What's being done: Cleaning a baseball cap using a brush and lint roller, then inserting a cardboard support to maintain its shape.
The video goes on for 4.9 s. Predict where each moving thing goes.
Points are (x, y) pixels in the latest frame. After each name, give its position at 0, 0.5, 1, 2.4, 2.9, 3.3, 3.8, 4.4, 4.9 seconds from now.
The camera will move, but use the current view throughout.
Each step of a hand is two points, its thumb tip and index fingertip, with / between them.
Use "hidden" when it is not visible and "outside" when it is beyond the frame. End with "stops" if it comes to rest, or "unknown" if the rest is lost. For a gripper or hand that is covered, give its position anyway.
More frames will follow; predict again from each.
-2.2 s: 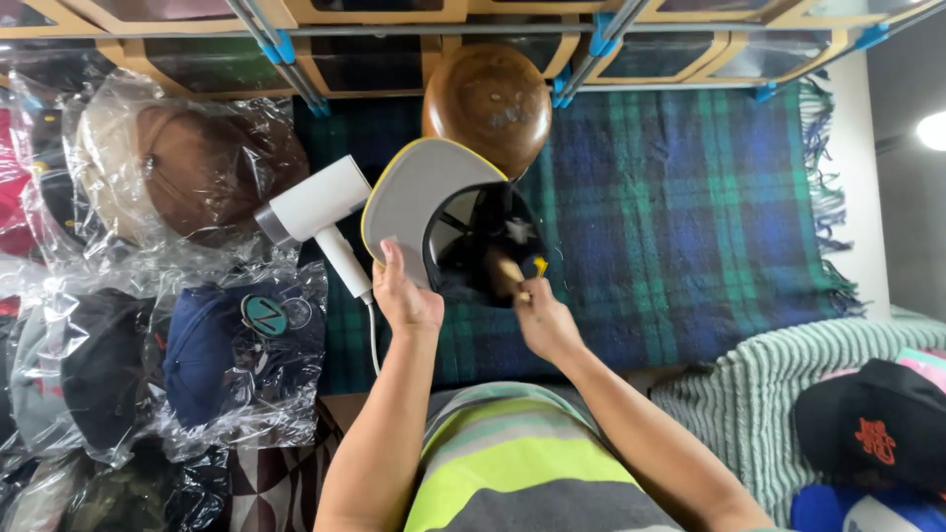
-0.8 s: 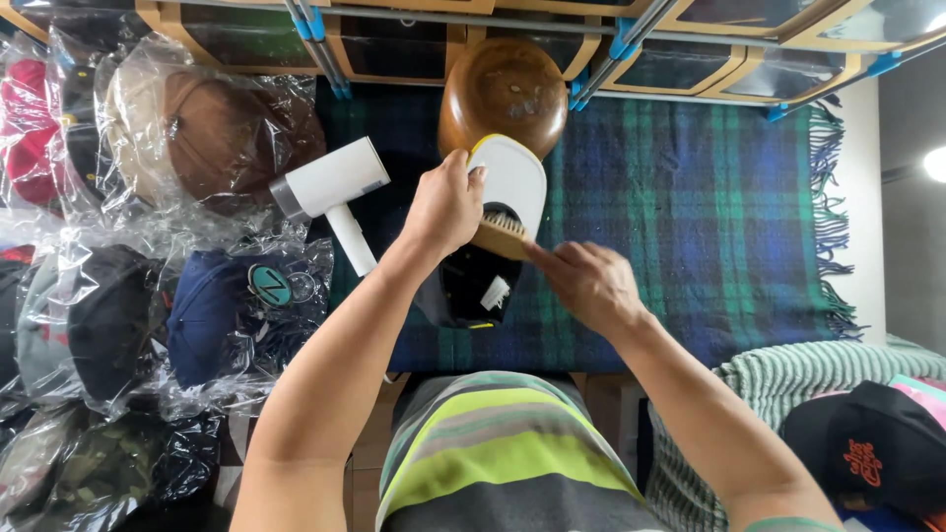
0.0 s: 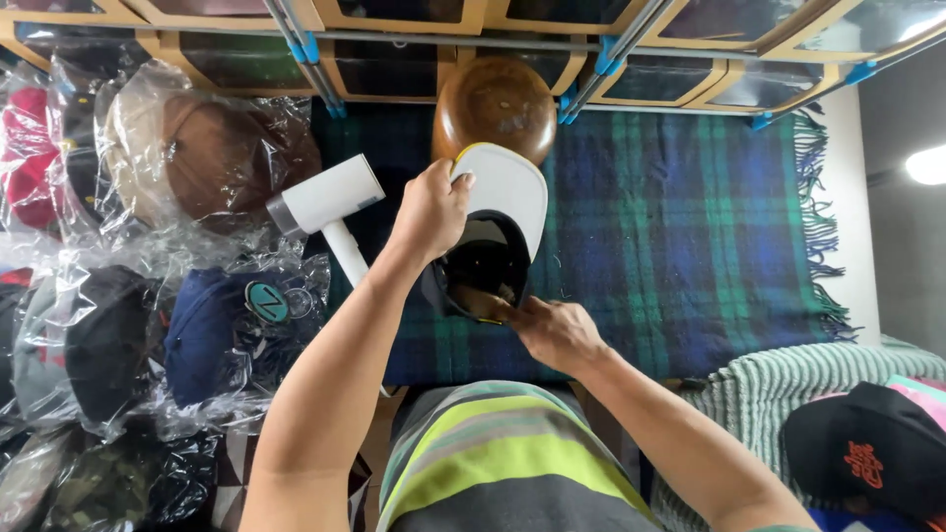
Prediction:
wooden bristle brush: (488, 304) (495, 285) (519, 269) (499, 297) (491, 280) (493, 274) (493, 283) (487, 270) (502, 294)
left hand: (467, 179)/(462, 181) (465, 169)/(463, 172) (454, 170)/(450, 171) (437, 205)/(438, 208) (423, 215)/(427, 218) (433, 199)/(433, 203) (458, 179)/(452, 198) (462, 172)/(459, 181) (458, 173)/(452, 173)
right hand: (524, 319)/(501, 310) (517, 307)/(516, 309) (546, 309)/(537, 287) (525, 322)/(519, 319) (526, 316)/(518, 294) (527, 304)/(526, 301) (508, 307)/(510, 301) (524, 297)/(517, 290) (536, 307)/(528, 306)

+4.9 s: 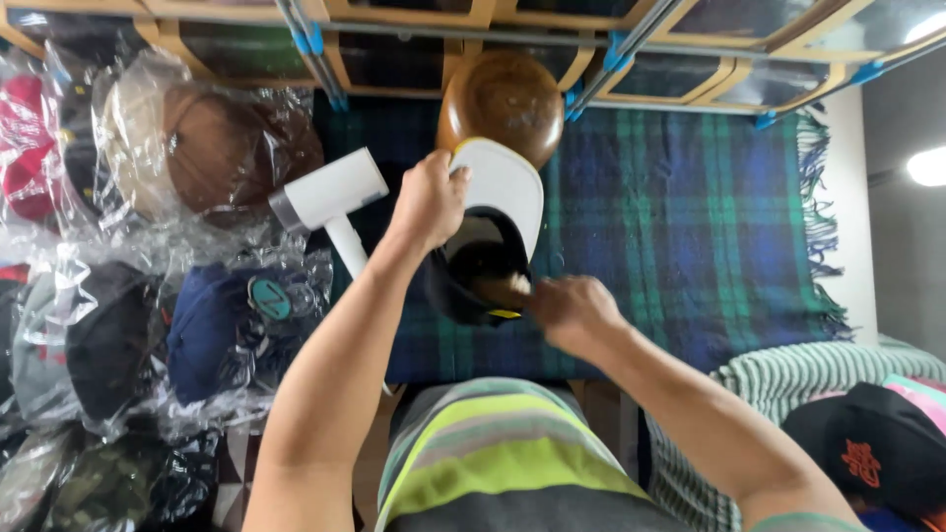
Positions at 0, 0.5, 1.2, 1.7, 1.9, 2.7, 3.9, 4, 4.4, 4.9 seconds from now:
black baseball cap with yellow and gray brim: (485, 231) (488, 232) (487, 224) (488, 241) (490, 245) (475, 225) (485, 264) (474, 263) (466, 265) (474, 254)
wooden bristle brush: (506, 291) (504, 279) (500, 273) (487, 260) (477, 326) (523, 252) (489, 266) (490, 277) (512, 261) (483, 266)
left hand: (462, 170)/(456, 170) (465, 172)/(459, 177) (447, 187)/(443, 197) (448, 194)/(445, 205) (449, 195)/(446, 212) (415, 214)/(407, 217) (433, 281)/(430, 273) (428, 282)/(421, 271) (425, 276)/(416, 262) (424, 268)/(418, 257)
right hand: (539, 304)/(531, 304) (543, 316)/(533, 310) (527, 298)/(524, 287) (509, 288)/(510, 271) (500, 339)/(490, 333) (549, 290)/(546, 264) (501, 291)/(488, 307) (513, 297)/(507, 298) (526, 293)/(529, 281) (509, 306)/(501, 293)

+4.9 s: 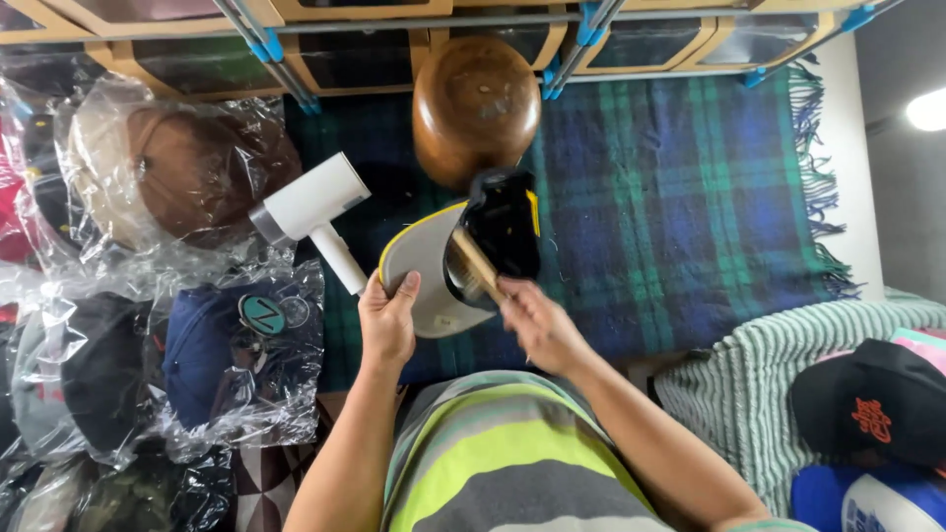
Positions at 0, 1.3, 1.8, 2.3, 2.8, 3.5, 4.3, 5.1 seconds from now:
black baseball cap with yellow and gray brim: (464, 254) (486, 237) (446, 207) (474, 194) (495, 203) (489, 195) (505, 251) (441, 285)
wooden bristle brush: (476, 265) (569, 140) (487, 266) (459, 270) (493, 230) (492, 278) (452, 298) (589, 256)
left hand: (414, 273)/(407, 263) (463, 246)/(447, 209) (407, 216)/(405, 216) (432, 199)/(430, 200) (472, 176)/(461, 165) (469, 164)/(458, 152) (454, 275)/(445, 254) (393, 307)/(380, 288)
right hand: (505, 303)/(496, 291) (526, 203)/(554, 195) (531, 294)/(530, 269) (500, 291)/(490, 278) (528, 255)/(515, 233) (533, 283)/(531, 289) (486, 302)/(480, 297) (581, 269)/(587, 268)

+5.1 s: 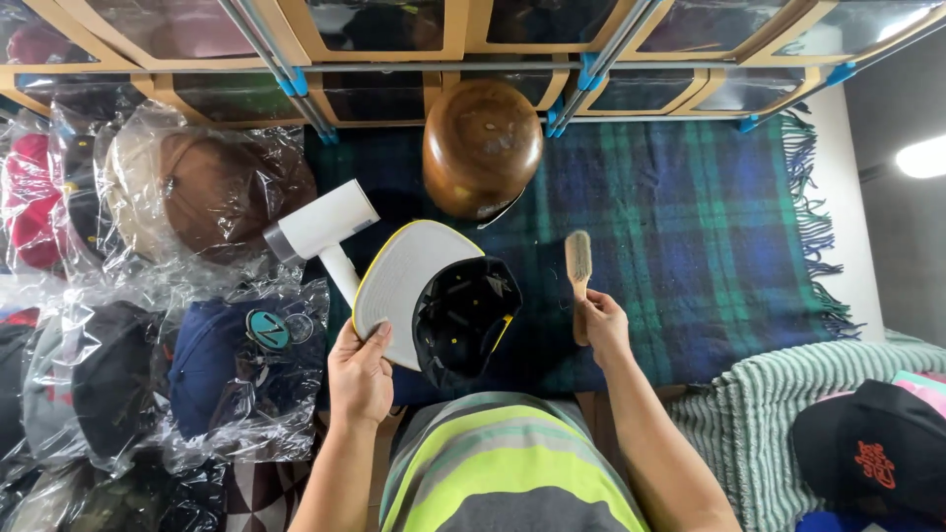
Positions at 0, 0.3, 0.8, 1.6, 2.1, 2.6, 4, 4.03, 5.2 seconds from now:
black baseball cap with yellow and gray brim: (438, 303) (450, 293) (464, 289) (475, 301) (475, 291) (456, 282) (456, 282) (456, 282) (479, 291)
wooden bristle brush: (579, 278) (589, 276) (559, 269) stops
white printed cardboard support strip: hidden hidden hidden (497, 210) (570, 192) (505, 275) (492, 283) (486, 274) (485, 282)
left hand: (390, 323)/(379, 304) (397, 335)/(375, 317) (472, 382)/(461, 362) (442, 320)/(437, 335) (440, 313)/(429, 328) (474, 306)/(461, 282) (450, 311)/(450, 301) (452, 313)/(452, 304) (440, 288)/(448, 290)
right hand: (576, 294)/(582, 294) (574, 288)/(584, 286) (531, 263)/(520, 243) (517, 234)/(492, 221) (570, 254)/(573, 246) (517, 332)/(512, 319) (523, 274)/(531, 251) (512, 287)/(525, 256) (515, 269)/(497, 241)

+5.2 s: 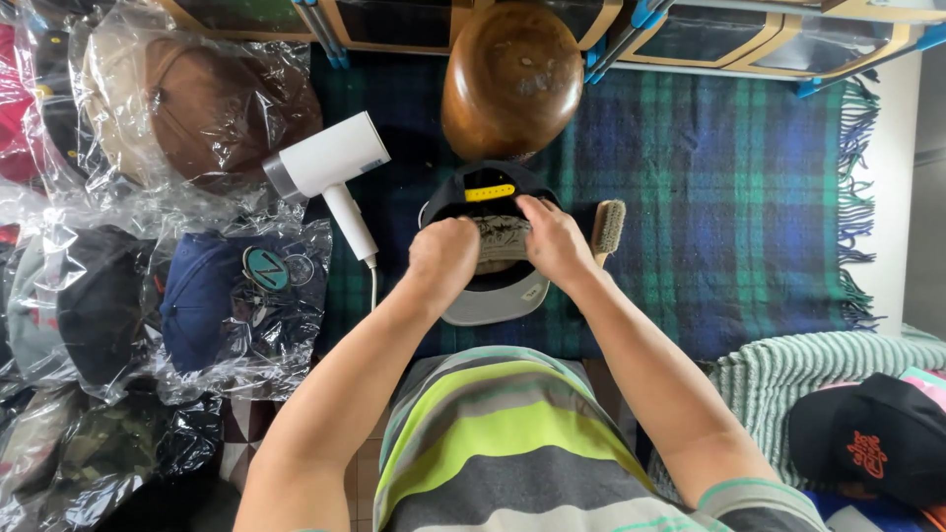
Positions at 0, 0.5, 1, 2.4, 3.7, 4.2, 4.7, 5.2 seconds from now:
white printed cardboard support strip: (500, 239) (485, 241) (494, 236) (490, 245) (515, 250) (496, 276) (518, 261) (510, 248)
left hand: (451, 242)/(460, 244) (450, 221)/(457, 237) (436, 218)/(437, 218) (441, 241)/(458, 235) (481, 252)/(447, 226) (464, 289)/(454, 260) (478, 238)/(479, 244) (465, 230)/(473, 231)
right hand: (533, 228)/(517, 197) (511, 246)/(504, 246) (463, 298)/(476, 281) (512, 264)/(516, 235) (542, 268)/(544, 225) (491, 295)/(500, 284) (548, 291)/(563, 254) (580, 243)/(583, 239)

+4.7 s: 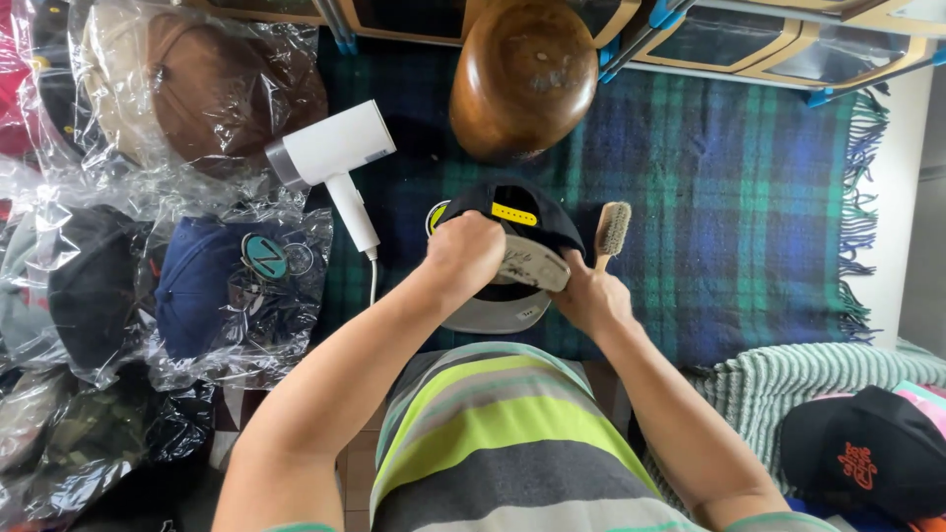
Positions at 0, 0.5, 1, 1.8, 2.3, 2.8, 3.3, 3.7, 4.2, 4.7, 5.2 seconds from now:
black baseball cap with yellow and gray brim: (503, 257) (501, 258) (495, 258) (496, 253) (495, 250) (497, 257) (496, 261) (501, 260) (493, 236) (495, 244) (497, 244)
white printed cardboard support strip: (520, 262) (512, 248) (508, 245) (511, 241) (516, 244) (513, 248) (513, 253) (518, 255) (513, 235) (503, 245) (503, 254)
left hand: (481, 237)/(482, 243) (467, 228)/(475, 229) (461, 233)/(471, 234) (406, 304)/(416, 305) (419, 301)/(429, 303) (483, 241)/(493, 244) (491, 243)/(490, 240) (501, 255)/(495, 252) (504, 227)/(491, 226) (492, 309)/(476, 265) (470, 280)/(466, 269)
right hand: (548, 292)/(565, 256) (583, 246)/(587, 242) (463, 303)/(466, 282) (461, 297)/(469, 288) (478, 293)/(494, 280) (520, 278)/(537, 284) (532, 276)/(544, 282) (542, 279)/(550, 278) (531, 250)/(545, 257) (529, 252)/(537, 250) (536, 248)/(551, 255)

